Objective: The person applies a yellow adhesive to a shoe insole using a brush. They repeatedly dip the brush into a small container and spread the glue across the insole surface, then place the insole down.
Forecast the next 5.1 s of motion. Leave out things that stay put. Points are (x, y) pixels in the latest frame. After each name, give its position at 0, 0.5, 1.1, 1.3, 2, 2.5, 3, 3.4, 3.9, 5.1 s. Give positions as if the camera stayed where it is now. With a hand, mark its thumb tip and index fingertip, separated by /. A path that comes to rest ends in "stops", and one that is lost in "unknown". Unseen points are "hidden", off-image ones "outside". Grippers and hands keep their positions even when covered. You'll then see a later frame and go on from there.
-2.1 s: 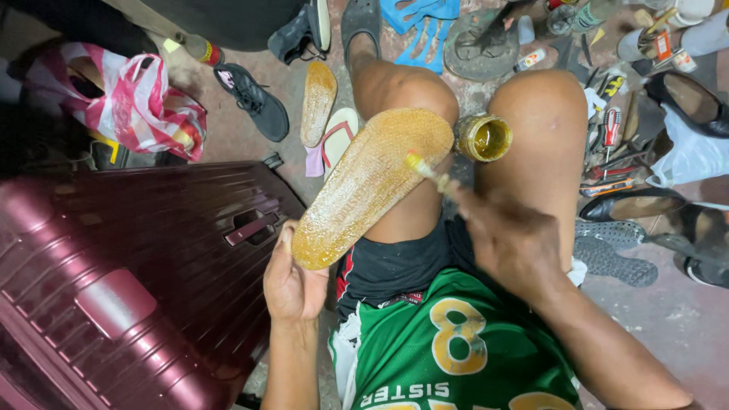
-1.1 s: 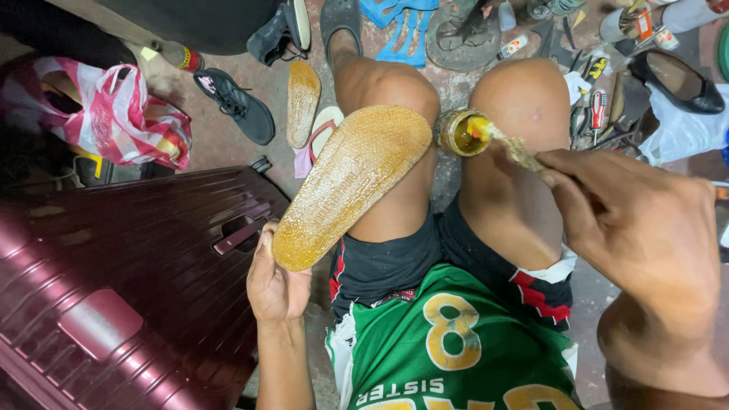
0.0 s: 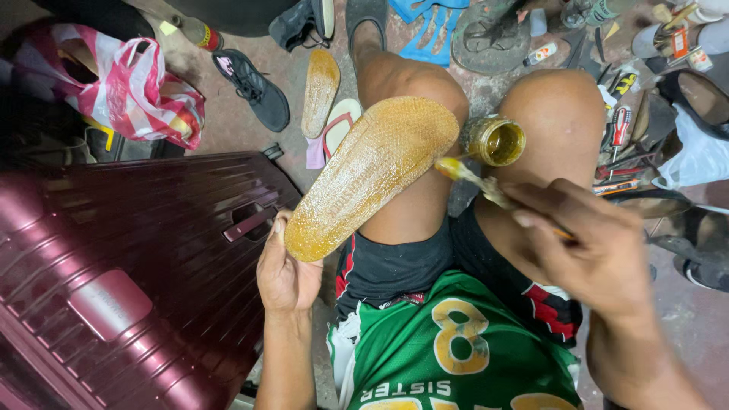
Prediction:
tan glue-coated insole: (370, 173) (372, 176) (372, 176) (374, 176) (377, 177) (382, 179) (374, 187) (370, 194) (371, 186) (369, 185)
small glue brush: (497, 194) (442, 238) (494, 186) (463, 187) (448, 199) (418, 203) (567, 172) (511, 153) hidden (389, 236)
left hand: (274, 226)/(290, 218) (274, 229)/(295, 222) (277, 225)/(297, 218) (279, 230)/(301, 223) (284, 232)/(308, 228) (290, 237)/(311, 231) (281, 242)/(302, 240) (277, 242)/(297, 243) (277, 236)/(298, 239) (272, 232)/(296, 235)
right hand: (525, 219)/(525, 197) (468, 257)/(457, 234) (538, 227)/(522, 200) (488, 213)/(476, 191) (475, 220)/(460, 205) (438, 231)/(425, 207) (608, 205)/(593, 175) (531, 158)/(545, 158) (679, 173)/(655, 154) (416, 261)/(392, 240)

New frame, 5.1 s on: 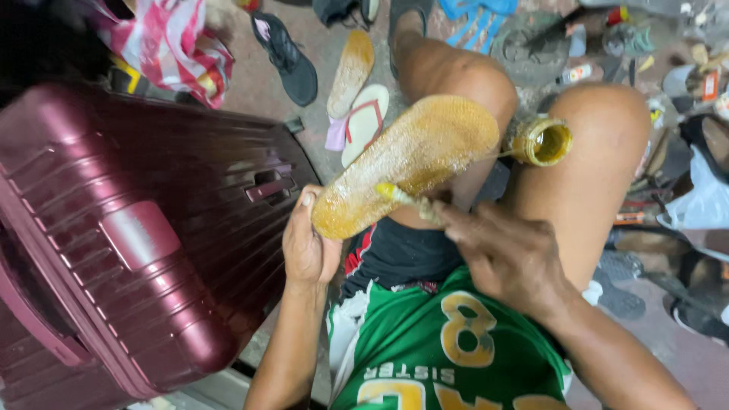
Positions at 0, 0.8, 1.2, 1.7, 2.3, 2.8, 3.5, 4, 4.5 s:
tan glue-coated insole: (407, 163) (400, 165) (401, 161) (403, 159) (402, 159) (406, 159) (405, 163) (391, 165) (391, 163)
small glue brush: (428, 211) (574, 157) (597, 161) (536, 172) (452, 186) (445, 173) (450, 152) (618, 165) (595, 161)
left hand: (304, 193)/(327, 200) (302, 191)/(321, 199) (298, 189)/(320, 193) (301, 185)/(323, 195) (298, 187)/(321, 195) (299, 184)/(325, 192) (296, 191)/(322, 197) (297, 186)/(314, 196) (291, 182)/(311, 193)
right hand: (449, 240)/(434, 213) (594, 180)/(617, 175) (622, 167)/(611, 167) (710, 183)/(686, 172) (477, 202)/(466, 192) (466, 202)/(443, 175) (475, 174)/(461, 148) (641, 197)/(644, 174) (623, 170)/(612, 160)

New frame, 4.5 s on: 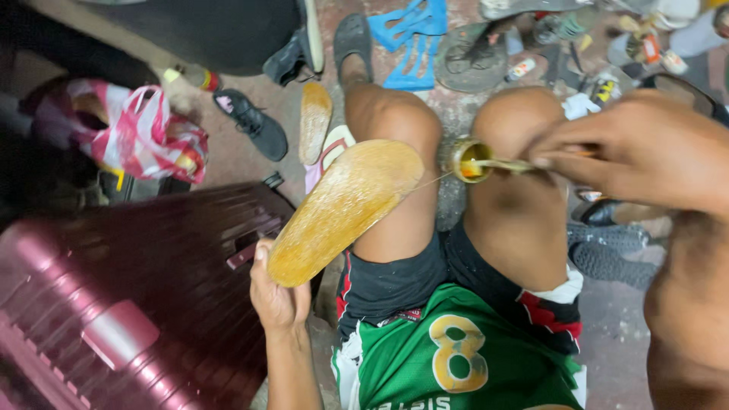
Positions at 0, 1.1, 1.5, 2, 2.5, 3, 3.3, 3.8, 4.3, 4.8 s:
tan glue-coated insole: (346, 207) (347, 205) (347, 204) (354, 202) (355, 201) (349, 200) (341, 198) (352, 192) (347, 194) (345, 198)
small glue brush: (522, 166) (386, 190) (398, 163) (425, 149) (364, 198) (520, 174) (480, 164) (550, 171) (547, 209) (441, 173)
left hand: (255, 250)/(277, 255) (253, 254)/(277, 255) (259, 250)/(282, 251) (268, 244)/(289, 247) (270, 243)/(290, 246) (266, 240)/(282, 235) (262, 237)/(275, 228) (268, 226)/(282, 222) (262, 228)/(274, 222) (262, 232)/(278, 221)
right hand: (547, 170)/(537, 162) (415, 217)/(388, 195) (418, 191)/(402, 167) (442, 167)/(435, 140) (393, 216)/(375, 194) (555, 192)/(543, 168) (509, 162)/(523, 167) (606, 159)/(583, 157) (559, 205)/(538, 197) (468, 200)/(451, 177)

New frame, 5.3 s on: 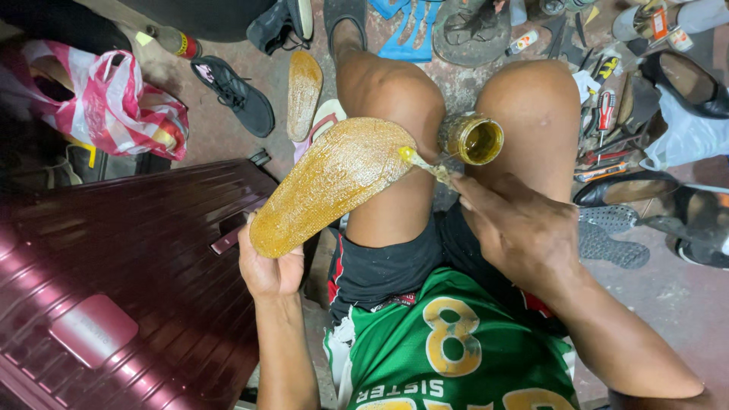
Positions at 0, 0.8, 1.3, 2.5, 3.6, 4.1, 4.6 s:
tan glue-coated insole: (334, 182) (334, 181) (335, 180) (334, 182) (333, 183) (336, 174) (339, 168)
small glue brush: (444, 177) (442, 202) (441, 149) (417, 212) (489, 156) (547, 176) (541, 166)
left hand: (249, 218)/(264, 206) (250, 213)/(267, 202) (249, 213)/(265, 209) (244, 217)/(262, 220) (247, 211)/(261, 217) (257, 204)/(269, 202) (259, 196)/(271, 196)
right hand: (470, 208)/(458, 182) (467, 217)/(454, 191) (471, 178)/(455, 155) (455, 232)/(436, 205) (513, 158)/(529, 163) (599, 187)/(577, 186) (597, 177)/(584, 160)

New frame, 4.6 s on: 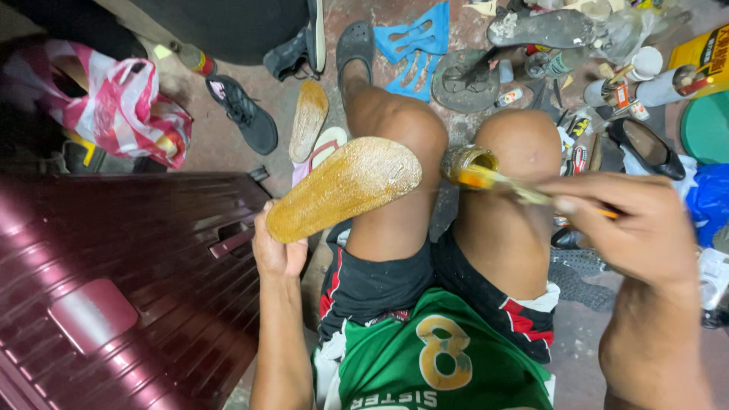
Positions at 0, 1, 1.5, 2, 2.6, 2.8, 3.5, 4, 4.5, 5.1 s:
small glue brush: (532, 196) (455, 145) (417, 194) (414, 213) (420, 161) (439, 156) (410, 186) (434, 177) (439, 178) (537, 194)
left hand: (266, 205)/(277, 205) (267, 197)/(280, 197) (265, 202)/(279, 207) (262, 206)/(277, 209) (261, 207)/(278, 216) (261, 206)/(277, 217) (260, 212)/(277, 221) (257, 214)/(274, 221) stops
right hand: (579, 208)/(568, 193) (484, 157)/(473, 139) (439, 210)/(430, 196) (439, 228)/(425, 210) (436, 178)/(429, 156) (454, 179)/(451, 155) (431, 208)/(428, 182) (443, 201)/(443, 174) (449, 202)/(446, 173) (555, 208)/(553, 194)

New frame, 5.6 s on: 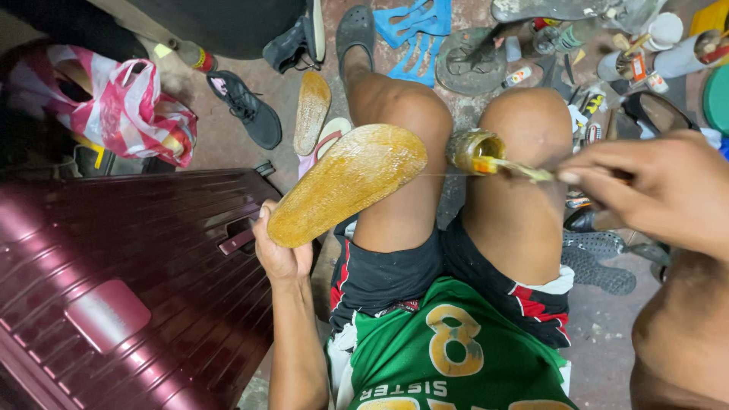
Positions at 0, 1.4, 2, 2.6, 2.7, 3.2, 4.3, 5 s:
tan glue-coated insole: (347, 182) (350, 180) (350, 182) (350, 180) (351, 181) (351, 181) (344, 174) (332, 159)
small glue brush: (540, 175) (391, 209) (428, 164) (434, 177) (400, 225) (475, 169) (335, 260) (519, 172)
left hand: (259, 210)/(277, 220) (255, 211)/(278, 216) (257, 214)/(280, 218) (254, 213)/(278, 215) (255, 212)/(278, 214) (258, 212)/(278, 212) (257, 231)/(286, 226) (239, 233)/(262, 239)
right hand: (573, 178)/(560, 176) (426, 217)/(409, 198) (437, 198)/(421, 178) (453, 208)/(433, 182) (427, 237)/(405, 214) (493, 196)/(484, 170) (368, 275)/(347, 262) (544, 188)/(549, 177)

